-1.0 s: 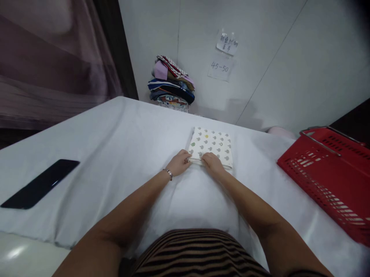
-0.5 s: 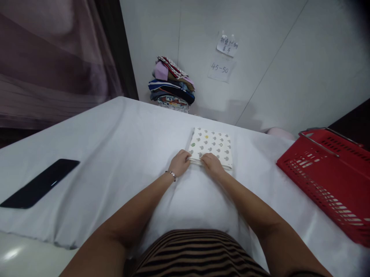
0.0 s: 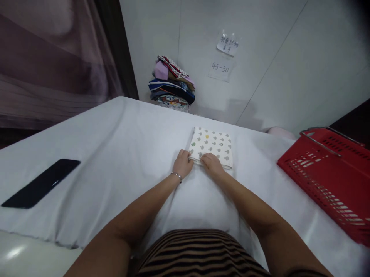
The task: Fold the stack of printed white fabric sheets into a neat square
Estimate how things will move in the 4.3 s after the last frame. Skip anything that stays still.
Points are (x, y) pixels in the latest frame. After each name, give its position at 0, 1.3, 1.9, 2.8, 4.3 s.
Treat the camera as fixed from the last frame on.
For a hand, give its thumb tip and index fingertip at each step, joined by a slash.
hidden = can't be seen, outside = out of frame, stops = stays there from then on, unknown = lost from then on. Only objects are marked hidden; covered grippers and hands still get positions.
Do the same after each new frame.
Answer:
folded white printed fabric: (212, 148) (211, 147) (210, 147) (210, 146) (204, 154)
left hand: (189, 159)/(191, 157) (187, 159)/(191, 155) (186, 160)/(190, 156) (207, 144)/(203, 139) (192, 148)/(186, 151)
right hand: (202, 161)/(199, 161) (231, 163)/(231, 160) (229, 164)/(231, 158) (214, 144)/(218, 139) (219, 162)/(224, 148)

